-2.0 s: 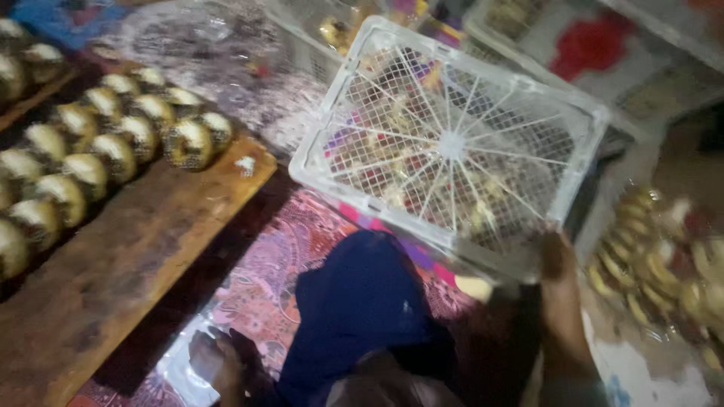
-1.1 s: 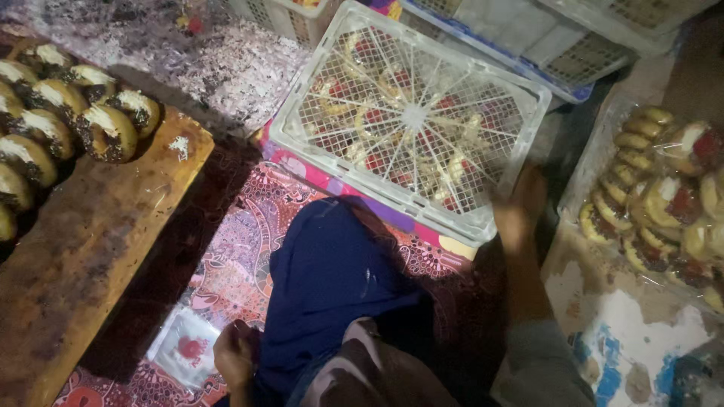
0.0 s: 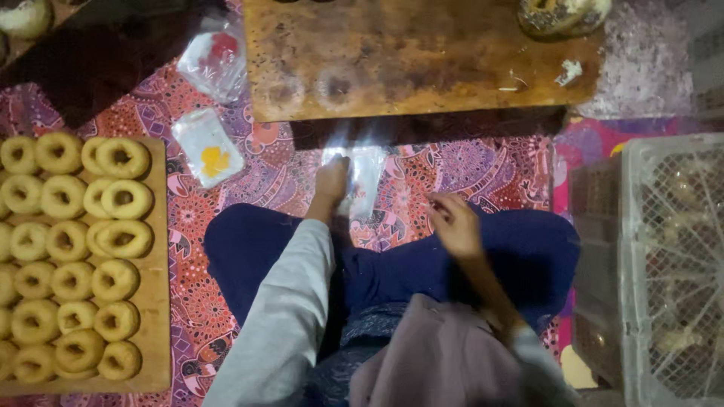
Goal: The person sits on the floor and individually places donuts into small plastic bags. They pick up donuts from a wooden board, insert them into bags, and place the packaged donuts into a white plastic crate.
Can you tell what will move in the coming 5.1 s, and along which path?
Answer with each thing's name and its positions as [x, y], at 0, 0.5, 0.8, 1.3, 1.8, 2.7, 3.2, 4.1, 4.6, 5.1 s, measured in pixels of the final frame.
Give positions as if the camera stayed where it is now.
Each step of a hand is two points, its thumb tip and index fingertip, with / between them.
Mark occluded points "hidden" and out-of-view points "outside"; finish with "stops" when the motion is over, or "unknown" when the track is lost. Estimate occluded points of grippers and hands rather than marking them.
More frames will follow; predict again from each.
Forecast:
donut with sprinkles and white topping: [554, 15] [554, 15] [554, 15] [554, 15] [456, 102] [280, 214] [249, 272] [247, 247] [262, 261] [270, 252]
small clear bag with red logo: [360, 179] [337, 150] [413, 86] [458, 37] [408, 29] [210, 244] [176, 303] [198, 265] [226, 270] [254, 254]
left hand: [349, 171]/[346, 166] [336, 139]/[325, 119] [400, 140]/[386, 112] [402, 51]/[420, 48] [365, 56]/[387, 35] [303, 236]/[296, 222] [236, 261]/[243, 249] [242, 258]/[239, 242] [256, 246]/[258, 240] [265, 277]/[273, 291]
right hand: [429, 206]/[436, 190] [375, 158]/[375, 140] [403, 129]/[412, 94] [550, 61]/outside [445, 116]/[482, 70] [299, 227]/[282, 195] [249, 248]/[254, 248] [298, 244]/[284, 209] [282, 218]/[272, 222] [310, 249]/[321, 255]

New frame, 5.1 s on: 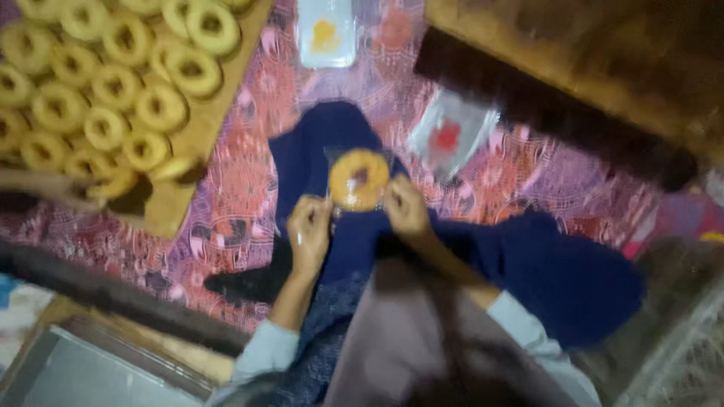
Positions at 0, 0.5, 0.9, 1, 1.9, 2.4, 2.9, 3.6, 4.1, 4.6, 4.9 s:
donut with sprinkles and white topping: [360, 180] [382, 171] [432, 179] [431, 184] [500, 181] stops
small clear bag with red logo: [360, 180] [380, 170] [432, 179] [431, 184] [500, 181] stops
bunch of clear bags with red logos: hidden hidden hidden hidden hidden hidden outside [380, 71] [343, 136] [349, 182] [347, 179]
left hand: [329, 198]/[329, 216] [376, 198]/[348, 168] [408, 184]/[404, 164] [404, 179]/[406, 163] outside outside outside outside [330, 107]/[330, 93] [343, 172]/[339, 151] [341, 167]/[338, 151]
right hand: [380, 190]/[387, 201] [405, 165]/[400, 154] [446, 178]/[447, 164] [456, 175]/[451, 165] [409, 3]/outside outside outside/[401, 4] [398, 59]/[398, 57] [375, 131]/[366, 117] [374, 186]/[377, 179] [373, 185]/[375, 178]

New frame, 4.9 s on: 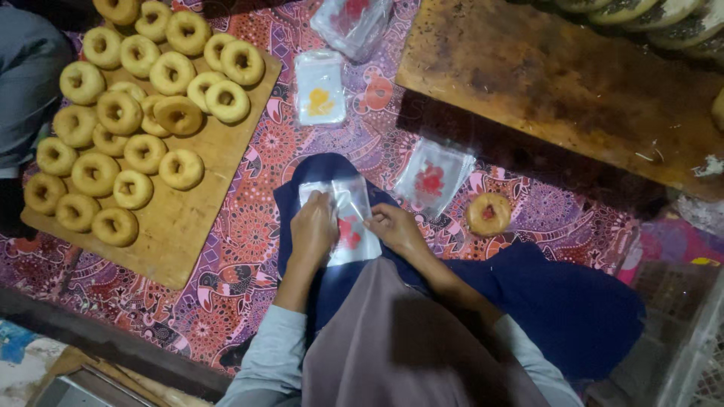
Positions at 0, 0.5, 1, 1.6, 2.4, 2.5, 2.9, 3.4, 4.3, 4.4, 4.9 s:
donut with sprinkles and white topping: outside outside outside outside outside outside outside [718, 151] [603, 153] [571, 149] [396, 201]
small clear bag with red logo: hidden hidden hidden hidden [553, 145] [566, 137] [601, 106] [565, 94] [592, 152] [563, 147] [396, 198]
bunch of clear bags with red logos: [344, 222] [336, 210] [357, 233] [429, 189] [435, 170] stops
left hand: [334, 210]/[330, 196] [337, 209]/[334, 201] [343, 224]/[335, 203] [427, 174]/[427, 171] [529, 172]/[535, 145] [541, 141]/[547, 117] [595, 68]/[604, 72] [547, 69]/[573, 71] [567, 212]/[553, 174] [544, 214]/[550, 197] [368, 199]/[374, 193]
right hand: [367, 225]/[370, 218] [356, 236]/[356, 217] [361, 228]/[364, 220] [440, 182]/[456, 173] [541, 160]/[579, 125] [553, 165]/[592, 128] [718, 151]/outside [673, 172]/outside [566, 176]/[645, 142] [542, 179]/[611, 141] [395, 207]/[406, 186]

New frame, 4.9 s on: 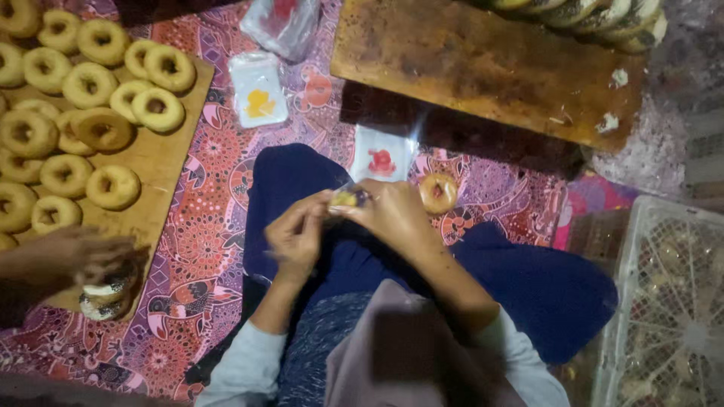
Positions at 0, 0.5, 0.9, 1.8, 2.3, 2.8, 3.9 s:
donut with sprinkles and white topping: [350, 201] [313, 238] [322, 206] [325, 221] [444, 226] [440, 211] [440, 211]
small clear bag with red logo: [350, 201] [317, 227] [321, 202] [325, 220] [444, 226] [440, 211] [440, 211]
small clear bag with red logo: hidden hidden hidden hidden [384, 198] [383, 194] [418, 134]
left hand: [322, 203]/[327, 197] [300, 220]/[301, 210] [313, 224]/[298, 206] [311, 237]/[309, 248] [373, 176]/[375, 169] [384, 183]/[384, 180] [409, 152]/[410, 141]
right hand: [350, 209]/[357, 189] [306, 221]/[294, 202] [344, 235]/[341, 204] [355, 231]/[357, 235] [449, 217]/[467, 209] [408, 168]/[423, 162] [418, 156]/[418, 135]

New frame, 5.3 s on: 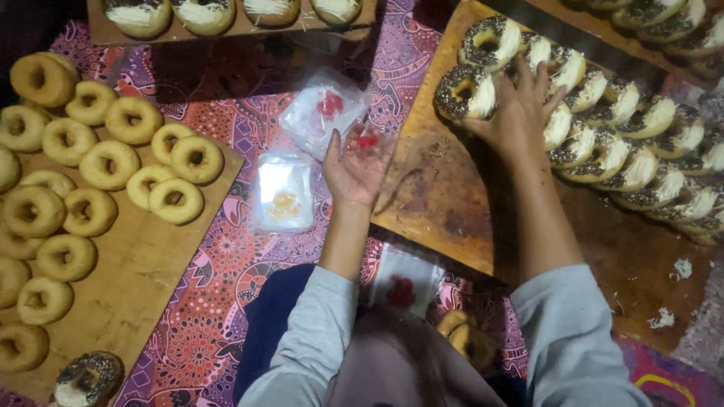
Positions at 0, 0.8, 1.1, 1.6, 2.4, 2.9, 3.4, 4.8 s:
donut with sprinkles and white topping: [472, 345] [472, 345] [472, 345] [472, 345] [472, 345] [472, 345] [472, 345] [451, 326]
donut with sprinkles and white topping: [465, 95] [425, 204] [408, 248] [318, 343] [305, 361] [317, 370] [315, 350] [452, 312]
small clear bag with red logo: [472, 345] [472, 345] [472, 345] [472, 345] [472, 345] [472, 345] [472, 345] [451, 326]
small clear bag with red logo: [364, 151] [422, 204] [408, 248] [318, 340] [306, 352] [317, 364] [315, 348] [452, 312]
left hand: [333, 132]/[355, 127] [423, 228]/[411, 190] [431, 303]/[438, 292] [298, 332]/[305, 323] [286, 361]/[290, 343] [266, 341]/[292, 332] [297, 356]/[290, 373] [444, 310]/[449, 307]
right hand: [459, 129]/[495, 71] [418, 238]/[461, 197] [426, 267]/[449, 230] [337, 348]/[342, 326] [353, 335]/[352, 299] [343, 331]/[331, 327] [347, 345]/[358, 355] [474, 302]/[471, 296]

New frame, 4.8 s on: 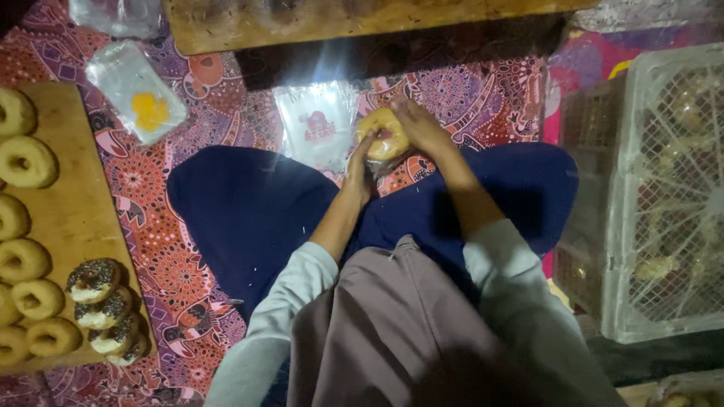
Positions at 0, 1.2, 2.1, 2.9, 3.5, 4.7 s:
donut with sprinkles and white topping: [379, 153] [565, 195] [649, 272] [673, 315] [673, 315] hidden
donut with sprinkles and white topping: [382, 144] [546, 190] [599, 273] [687, 321] [687, 321] hidden
donut with sprinkles and white topping: [384, 132] [546, 185] [588, 281] [712, 337] [712, 337] hidden
small clear bag with red logo: [379, 153] [550, 193] [620, 268] [676, 316] [676, 316] hidden
small clear bag with red logo: [382, 144] [546, 190] [599, 273] [687, 321] [687, 321] hidden
small clear bag with red logo: [384, 132] [544, 184] [588, 281] [712, 337] [712, 337] hidden
small clear bag with red logo: [317, 124] [317, 124] [317, 124] [317, 124] [335, 126] [337, 52]
left hand: [370, 133]/[383, 130] [476, 149]/[470, 158] [497, 173]/[495, 170] [320, 107]/[307, 96] [312, 96]/[305, 90] [321, 93]/[309, 83]
right hand: [393, 107]/[394, 105] [580, 194]/[550, 166] [635, 281]/[647, 225] [634, 269]/[659, 257] [422, 150]/[427, 130] [323, 92]/[314, 40]

